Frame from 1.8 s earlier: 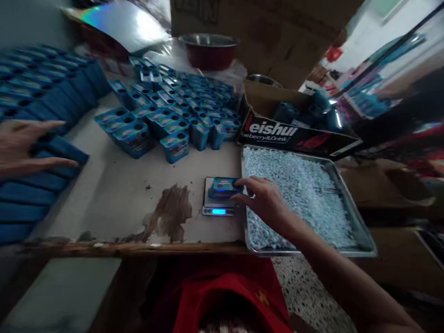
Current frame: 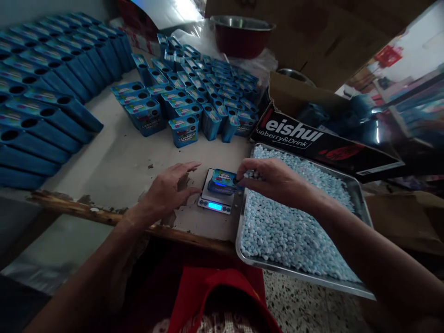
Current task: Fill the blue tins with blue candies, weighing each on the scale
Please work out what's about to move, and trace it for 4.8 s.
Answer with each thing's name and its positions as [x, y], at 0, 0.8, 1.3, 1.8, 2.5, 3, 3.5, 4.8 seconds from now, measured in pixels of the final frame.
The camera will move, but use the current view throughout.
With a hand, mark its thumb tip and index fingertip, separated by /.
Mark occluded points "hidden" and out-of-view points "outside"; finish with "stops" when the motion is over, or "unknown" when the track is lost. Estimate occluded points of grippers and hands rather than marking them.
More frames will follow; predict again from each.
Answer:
blue candy tin: [226, 181] [226, 181] [226, 181] [179, 127] [78, 96] [88, 110] stops
blue candy tin: [185, 130] [185, 130] [185, 130] [192, 137] [202, 146] [222, 178] stops
left hand: [200, 186]/[201, 164] [206, 186]/[206, 164] [195, 188]/[195, 161] [179, 133]/[179, 112] [75, 82]/[91, 88] unknown
right hand: [241, 182]/[239, 182] [274, 179]/[267, 176] [246, 172]/[241, 169] [241, 144]/[242, 161] [215, 146]/[216, 148] [237, 184]/[235, 182] [266, 198]/[266, 193] [241, 173]/[232, 176]

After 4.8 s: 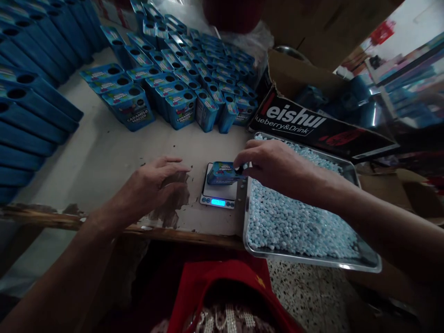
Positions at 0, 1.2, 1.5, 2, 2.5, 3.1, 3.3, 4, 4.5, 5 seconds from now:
blue candy tin: [226, 173] [226, 173] [226, 173] [226, 173] [228, 173] [229, 173] [230, 173] outside [43, 87] [52, 90]
blue candy tin: [132, 108] [132, 108] [132, 108] [132, 108] [132, 108] [132, 108] [132, 108] [132, 108] [127, 110] [221, 173]
blue candy tin: [115, 89] [115, 89] [115, 89] [115, 89] [115, 89] [115, 89] [115, 89] [115, 89] [115, 89] [124, 107]
blue candy tin: [102, 76] [102, 76] [102, 76] [102, 76] [102, 76] [102, 76] [102, 76] [102, 76] [102, 76] [116, 87]
left hand: [183, 181]/[189, 172] [199, 182]/[201, 158] [222, 179]/[223, 147] [223, 177]/[227, 154] [216, 177]/[220, 161] [219, 174]/[218, 155] [233, 185]/[235, 154] outside [62, 83]/[65, 76] [137, 114]/[129, 89]
right hand: [246, 168]/[236, 171] [262, 155]/[249, 160] [269, 169]/[261, 168] [251, 160]/[245, 160] [256, 163]/[236, 167] [260, 171]/[241, 169] [272, 161]/[252, 156] [208, 147]/[206, 150] [141, 109]/[145, 114] [236, 174]/[236, 179]

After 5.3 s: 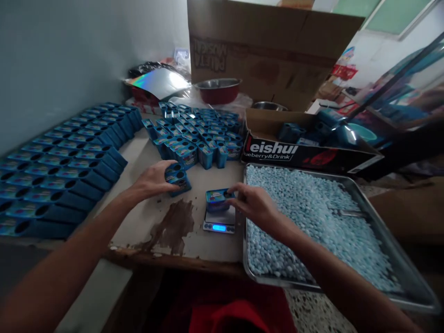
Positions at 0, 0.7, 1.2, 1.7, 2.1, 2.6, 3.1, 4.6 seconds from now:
blue candy tin: [179, 183] [202, 175] stops
blue candy tin: [174, 172] [196, 166] stops
left hand: [181, 185]/[179, 164] [164, 190]/[157, 179] [176, 209]/[176, 199] [192, 211]/[194, 201] [177, 210]/[178, 199] [171, 209]/[169, 198] [188, 210]/[188, 200] [227, 205]/[218, 192]
right hand: [229, 198]/[230, 195] [255, 209]/[251, 197] [272, 224]/[270, 224] [255, 206]/[258, 206] [232, 195]/[227, 194] [248, 172]/[253, 174] [266, 198]/[265, 193] [259, 195]/[253, 189]

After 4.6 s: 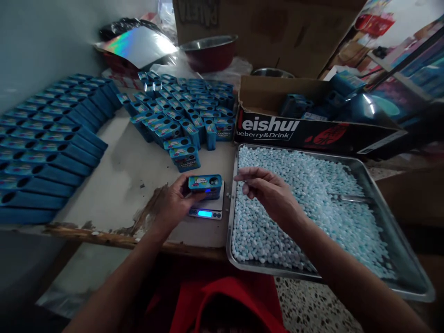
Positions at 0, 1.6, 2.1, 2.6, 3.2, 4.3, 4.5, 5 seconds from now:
blue candy tin: [205, 187] [89, 126] [95, 134] stops
blue candy tin: [186, 158] [185, 161] [208, 187] stops
left hand: [208, 191]/[201, 178] [97, 120]/[96, 118] unknown
right hand: [243, 180]/[237, 174] [193, 160]/[194, 163] [219, 191]/[218, 185] [251, 228]/[243, 208] [260, 209]/[258, 209] [215, 183]/[209, 180] [215, 171]/[213, 172] [260, 214]/[257, 200]

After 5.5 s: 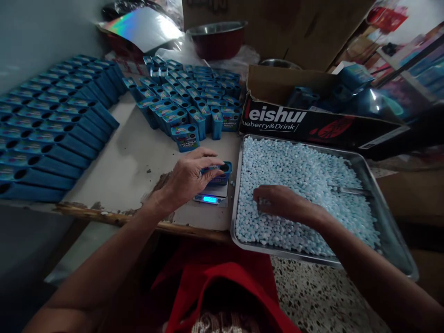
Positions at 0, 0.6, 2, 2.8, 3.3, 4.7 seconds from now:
left hand: [221, 170]/[223, 164] [184, 164]/[186, 160] [205, 163]/[204, 157] [194, 159]/[195, 155] [172, 164]/[174, 157] [188, 175]/[188, 160]
right hand: [261, 205]/[257, 203] [254, 187]/[254, 186] [257, 167]/[257, 163] [235, 164]/[231, 165] [240, 161]/[236, 153] [223, 164]/[218, 163]

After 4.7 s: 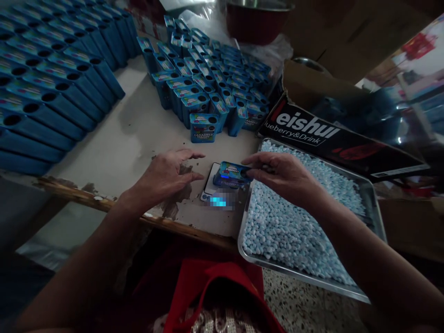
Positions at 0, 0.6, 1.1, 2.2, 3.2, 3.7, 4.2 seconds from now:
blue candy tin: [233, 176] [232, 175] [231, 176] [230, 176] [240, 175] outside [93, 37]
left hand: [203, 173]/[205, 156] [199, 171]/[203, 157] [200, 171]/[202, 157] [203, 171]/[206, 157] [241, 187]/[249, 162] outside [123, 38]/[124, 51]
right hand: [249, 172]/[242, 168] [248, 171]/[238, 166] [250, 170]/[230, 172] [252, 167]/[230, 154] [264, 175]/[264, 160] [278, 191]/[280, 173] [270, 198]/[270, 185]

